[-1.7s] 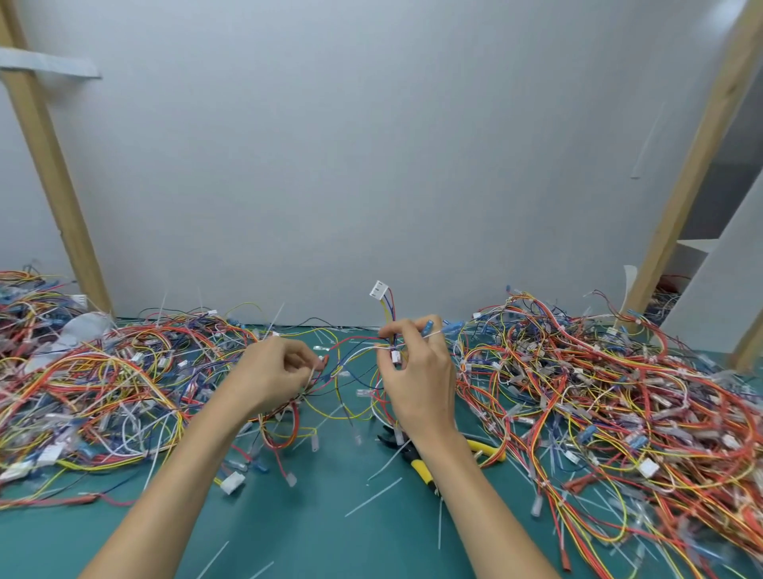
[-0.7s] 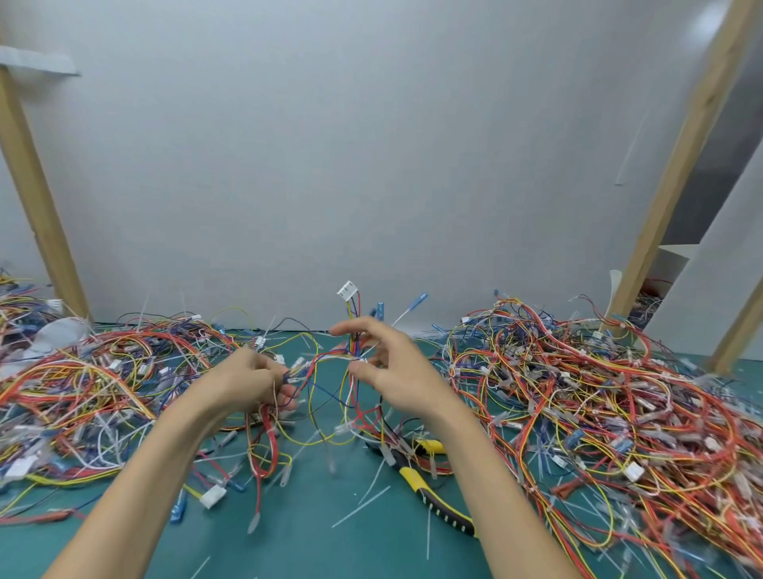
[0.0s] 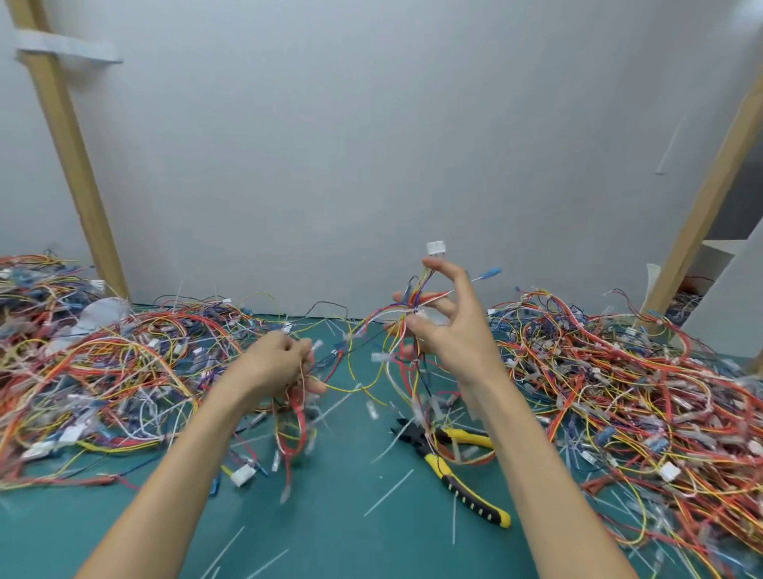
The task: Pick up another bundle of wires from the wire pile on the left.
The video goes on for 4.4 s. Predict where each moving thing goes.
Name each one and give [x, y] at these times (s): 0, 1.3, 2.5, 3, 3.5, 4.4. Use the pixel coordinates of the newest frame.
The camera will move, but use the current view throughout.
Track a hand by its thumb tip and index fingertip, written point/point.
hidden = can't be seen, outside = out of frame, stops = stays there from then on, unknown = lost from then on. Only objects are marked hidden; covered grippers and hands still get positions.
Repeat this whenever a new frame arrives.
multicolored wire harness with white connector: [408, 340] [440, 318] [446, 321] [461, 316] [454, 330] [425, 360]
left hand: [311, 340]/[310, 366] [364, 291]/[383, 304] [364, 368]/[360, 372] [289, 349]/[278, 350] [314, 324]/[310, 331] [385, 306]/[377, 303]
right hand: [410, 321]/[420, 263] [438, 302]/[464, 247] [444, 312]/[456, 263] [456, 301]/[471, 270] [461, 299]/[445, 279] [406, 335]/[416, 302]

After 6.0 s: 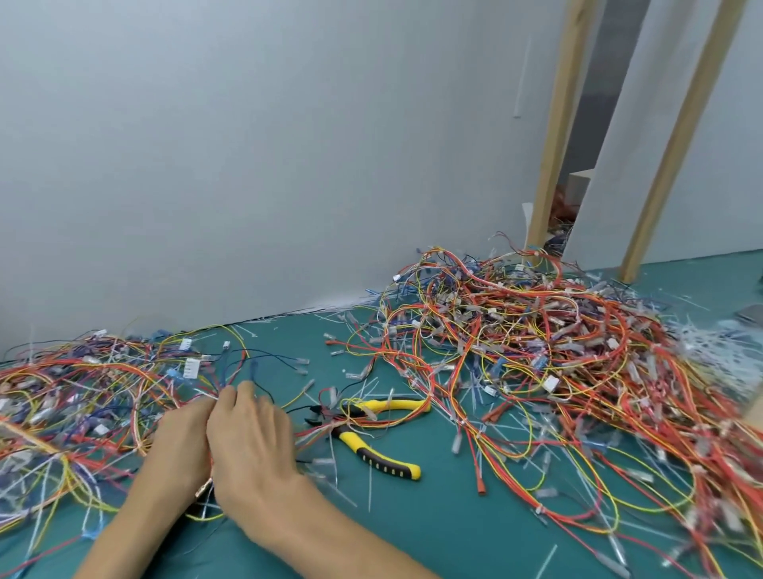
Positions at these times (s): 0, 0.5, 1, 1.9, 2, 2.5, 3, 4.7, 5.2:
multicolored wire harness with white connector: [256, 412] [223, 411] [221, 426] [183, 426] [182, 428] [200, 432] [203, 436] hidden hidden
right hand: [234, 441]/[235, 390] [234, 422]/[235, 382] [230, 421]/[212, 392] [186, 404]/[200, 395] [176, 408]/[192, 399] [211, 415]/[217, 399] [213, 418]/[210, 406] [363, 403]/[369, 407] [337, 443]/[352, 397]

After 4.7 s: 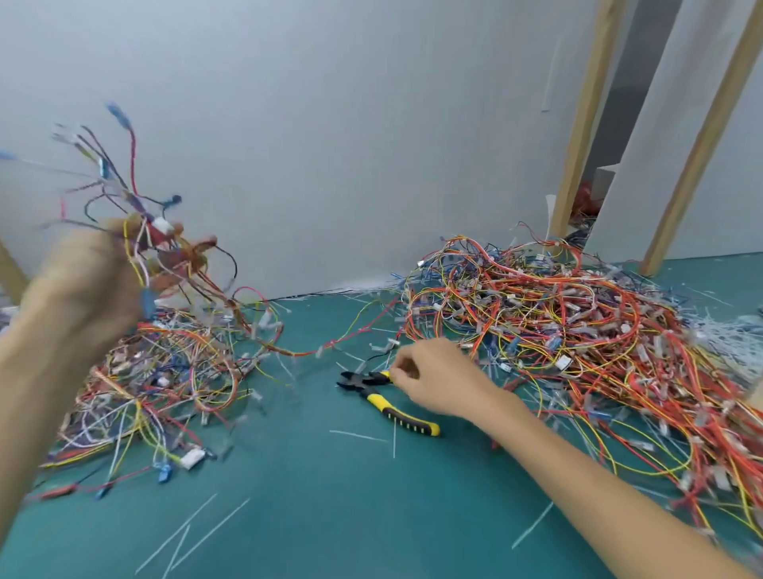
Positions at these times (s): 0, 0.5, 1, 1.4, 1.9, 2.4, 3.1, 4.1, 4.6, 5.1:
multicolored wire harness with white connector: hidden hidden [288, 412] [260, 424] [211, 417] [211, 419] [287, 399] [165, 401] [210, 389] [210, 389]
red and yellow wire bundle: hidden hidden hidden hidden hidden hidden hidden [164, 334] [162, 343] [226, 284]
yellow and black cutting pliers: [384, 398] [384, 398] [384, 398] [384, 398] [384, 398] [381, 364] [408, 329] [378, 368] [396, 369] [396, 369]
right hand: [389, 368]/[393, 374] [364, 402]/[378, 366] [393, 366]/[409, 346] [391, 364]/[408, 344] [389, 365]/[405, 342] [388, 370]/[400, 354] [410, 334]/[411, 322] [379, 376]/[390, 346] [184, 347]/[161, 332] [215, 255]/[228, 248]

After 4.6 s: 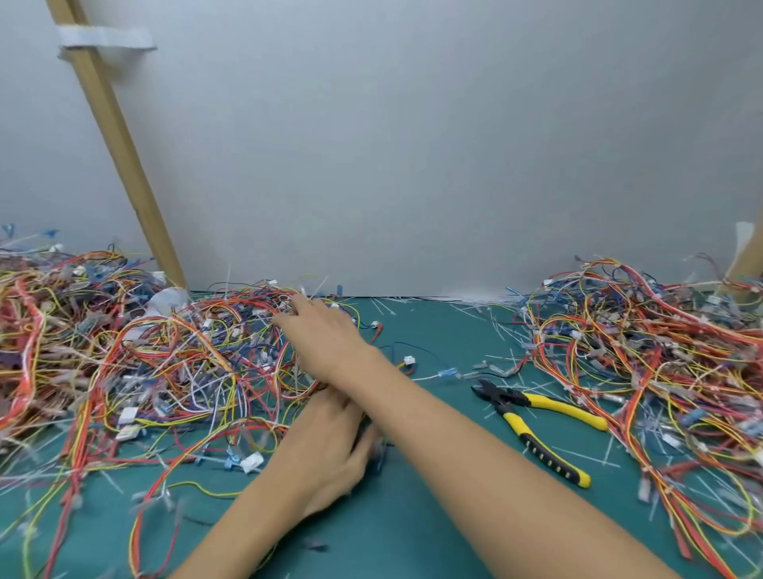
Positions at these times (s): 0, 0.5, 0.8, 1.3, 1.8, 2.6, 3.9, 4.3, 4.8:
red and yellow wire bundle: [286, 334] [363, 289] [488, 197] [523, 257] [492, 404] [507, 500] [568, 360] [586, 381] [576, 388]
left hand: [381, 423]/[378, 407] [348, 402]/[372, 366] [347, 378]/[371, 351] [357, 368]/[358, 360] [348, 421]/[364, 406] [398, 403]/[402, 379] [367, 233]/[368, 249] [421, 277]/[429, 269] [509, 346]/[501, 311]
right hand: [306, 342]/[286, 322] [359, 257]/[371, 251] [489, 160]/[486, 177] [530, 216]/[517, 212] [512, 389]/[496, 386] [485, 434]/[479, 404] [557, 326]/[551, 345] [560, 330]/[533, 345] [547, 334]/[521, 356]

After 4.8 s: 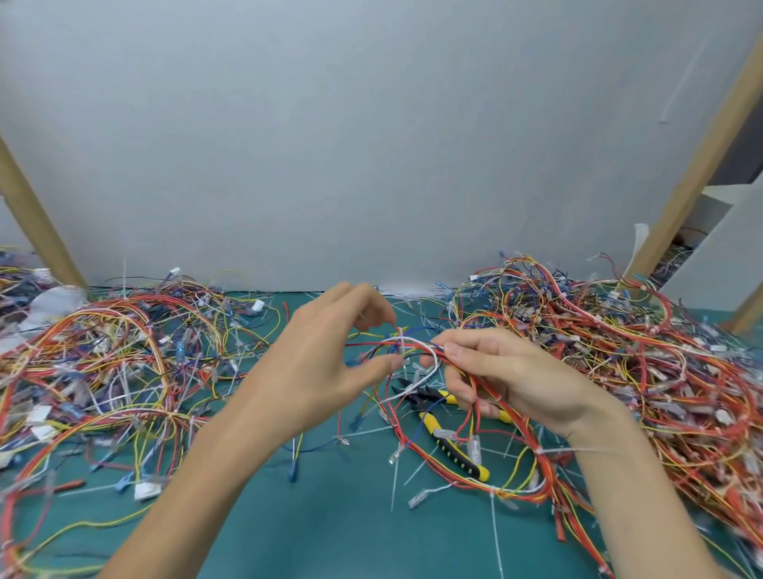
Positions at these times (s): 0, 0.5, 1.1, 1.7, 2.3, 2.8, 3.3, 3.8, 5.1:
red and yellow wire bundle: [465, 400] [449, 407] [437, 412] [435, 415] [428, 414] [430, 417] [413, 414] [347, 319] [278, 363]
left hand: [405, 359]/[399, 324] [383, 365]/[398, 357] [395, 388]/[400, 346] [405, 366]/[386, 353] [397, 364]/[381, 351] [383, 365]/[373, 364] [337, 336]/[344, 336] [278, 398]/[288, 397] [117, 347]/[150, 313]
right hand: [443, 346]/[418, 368] [419, 355]/[404, 380] [413, 348]/[403, 374] [410, 353]/[401, 379] [406, 356]/[393, 378] [403, 353]/[395, 375] [386, 358]/[381, 370] [329, 293]/[319, 261] [212, 456]/[212, 405]

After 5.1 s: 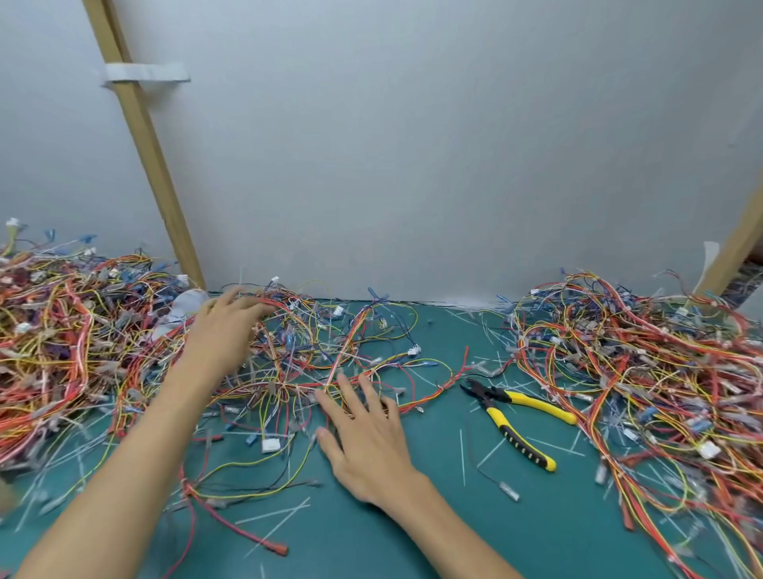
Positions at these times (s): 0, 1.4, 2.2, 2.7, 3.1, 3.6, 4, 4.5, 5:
multicolored wire harness with white connector: [280, 388] [468, 401] [496, 406] [510, 376] [534, 419] [508, 428] [525, 401] [543, 407] [579, 385]
red and yellow wire bundle: [352, 346] [352, 346] [352, 346] [352, 346] [352, 346] [371, 347] [386, 348] [381, 345] [352, 330]
left hand: [246, 336]/[268, 311] [447, 455]/[468, 393] [406, 423]/[432, 407] [477, 394]/[469, 420] [405, 374]/[410, 344] [416, 390]/[425, 358] [449, 355]/[439, 344] [414, 366]/[400, 379] [373, 336]/[362, 331]
right hand: [320, 426]/[317, 386] [468, 374]/[451, 348] [506, 338]/[492, 331] [501, 357]/[528, 304] [525, 352]/[529, 313] [482, 367]/[474, 374] [508, 355]/[503, 343] [530, 349]/[530, 333] [566, 326]/[567, 320]

